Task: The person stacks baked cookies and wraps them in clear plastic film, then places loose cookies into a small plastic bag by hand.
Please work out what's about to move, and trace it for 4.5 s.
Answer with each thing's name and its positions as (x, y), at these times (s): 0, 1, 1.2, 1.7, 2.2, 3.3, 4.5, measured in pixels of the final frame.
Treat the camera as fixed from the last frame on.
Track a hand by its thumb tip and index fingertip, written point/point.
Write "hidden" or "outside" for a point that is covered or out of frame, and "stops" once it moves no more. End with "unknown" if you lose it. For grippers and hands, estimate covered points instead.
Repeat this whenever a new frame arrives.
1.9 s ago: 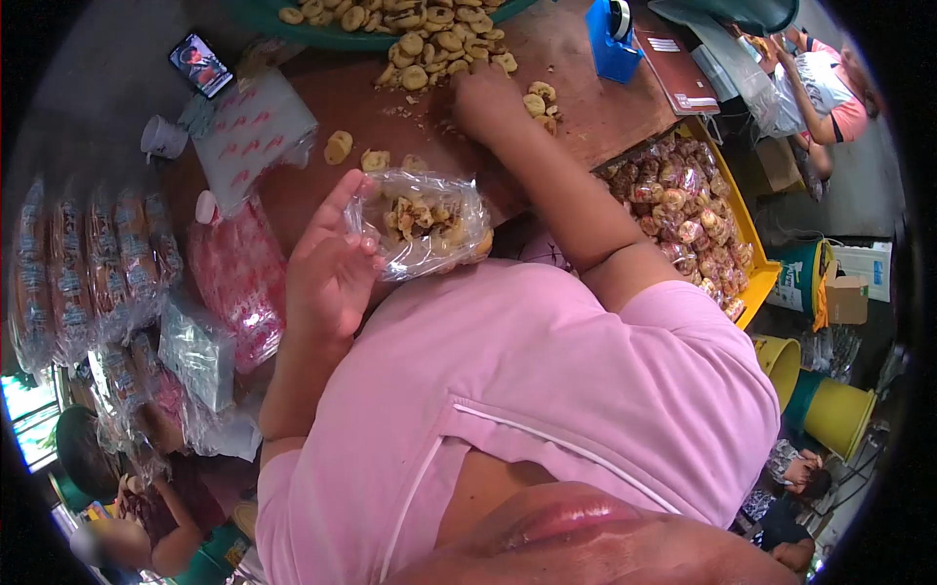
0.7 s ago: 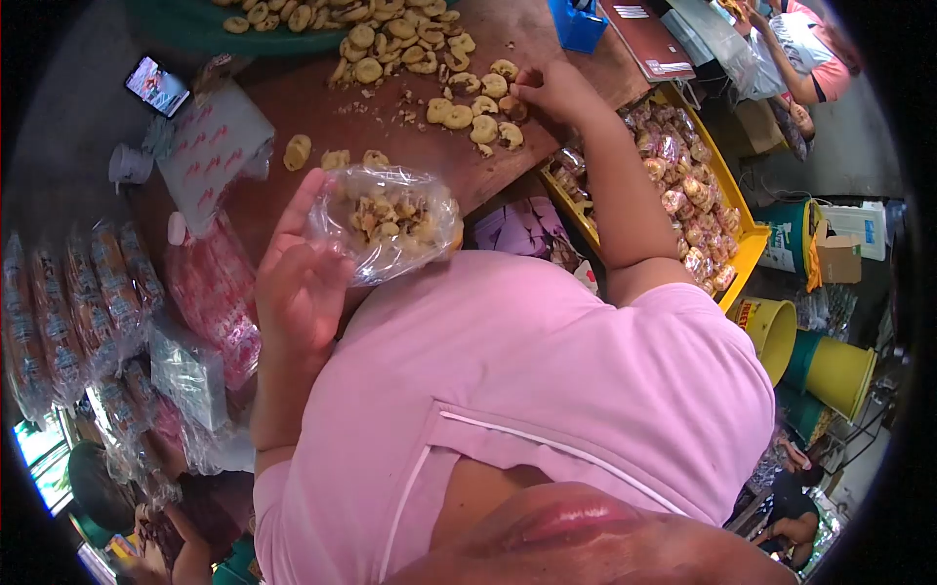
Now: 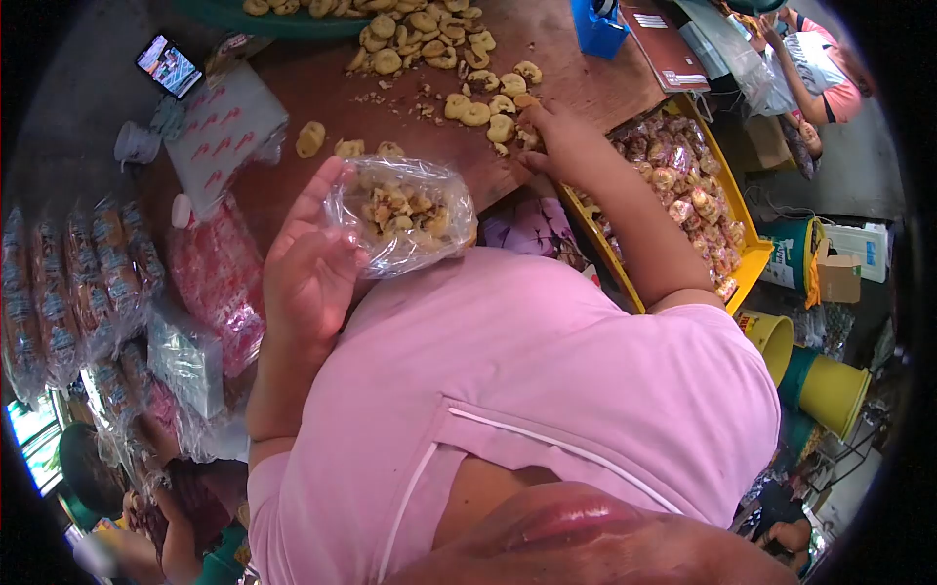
small clear plastic bag of cookie pieces: (401, 215) (408, 210) (403, 215) (403, 214) (360, 241) (142, 160) (143, 160)
broken cookie pieces: (527, 135) (421, 125) hidden hidden hidden hidden hidden
left hand: (333, 227)/(333, 163) (337, 226)/(339, 163) (324, 237)/(328, 167) (324, 237)/(326, 169) (247, 281)/(250, 179) (173, 145)/(149, 137) (403, 75)/(415, 51)
right hand: (534, 152)/(530, 119) (431, 138)/(408, 105) (397, 161)/(371, 134) (465, 74)/(457, 58) (498, 60)/(495, 44) (519, 89)/(528, 69) (510, 92)/(517, 70)

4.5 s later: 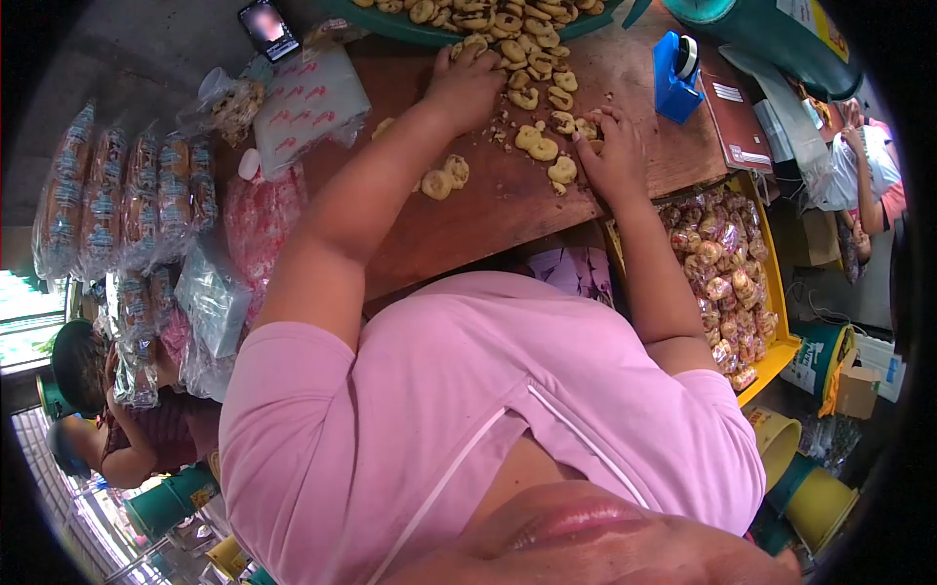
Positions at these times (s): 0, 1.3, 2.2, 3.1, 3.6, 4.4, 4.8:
pile of loose round cookies: (530, 66) (530, 66) (521, 66) (493, 96) (481, 112) stops
left hand: (485, 96)/(501, 76) (378, 63)/(369, 61) (463, 63)/(451, 49) (461, 76)/(458, 59) (312, 182)/(309, 179) (607, 230)/(619, 155) (530, 109)/(506, 63)
right hand: (580, 135)/(592, 116) (581, 134)/(590, 115) (582, 81)/(592, 69) (515, 74)/(511, 55) (551, 165)/(554, 118) (670, 97)/(608, 52) (708, 119)/(634, 50)

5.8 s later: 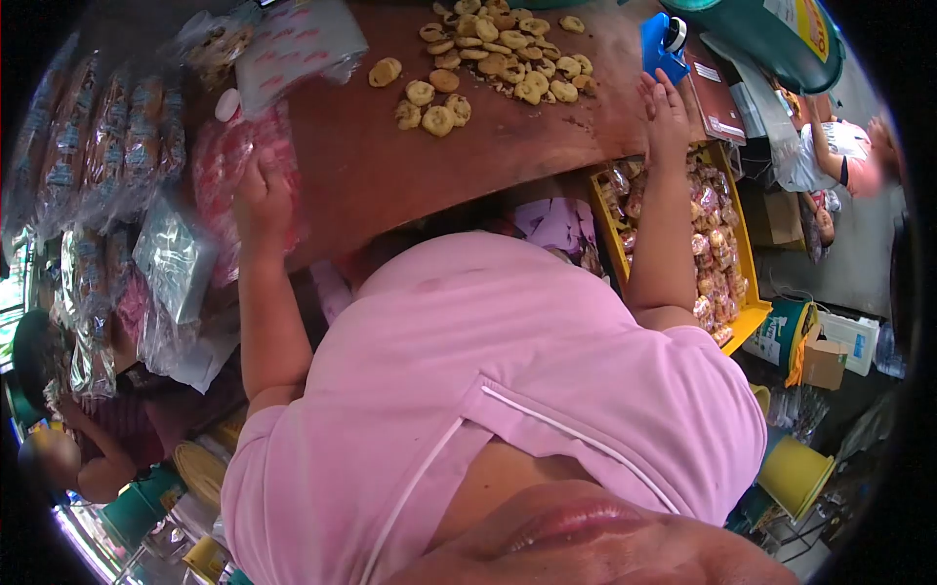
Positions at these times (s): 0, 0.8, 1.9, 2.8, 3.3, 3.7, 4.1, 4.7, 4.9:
left hand: (273, 153)/(279, 147) (112, 271)/(218, 127) (332, 152)/(328, 148) (326, 151)/(322, 149) (323, 155)/(322, 152) (326, 153)/(327, 152) (327, 152)/(322, 148) (384, 139)/(382, 134) (404, 166)/(402, 162)
right hand: (657, 85)/(656, 72) (612, 116)/(615, 98) (541, 141)/(539, 123) (589, 122)/(587, 122) (546, 149)/(564, 97) (547, 193)/(558, 140) (645, 117)/(664, 97) (627, 92)/(635, 84) (626, 94)/(632, 86)

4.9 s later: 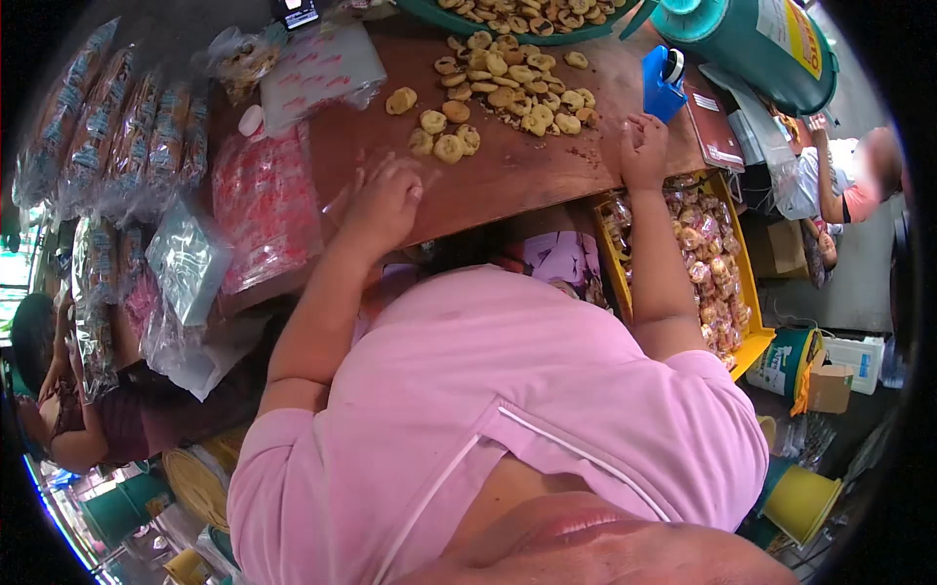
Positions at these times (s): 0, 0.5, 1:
left hand: (415, 190)/(413, 187) (356, 89)/(364, 98) (372, 98)/(368, 100)
right hand: (626, 125)/(632, 117) (523, 74)/(537, 61) (476, 99)/(488, 87)

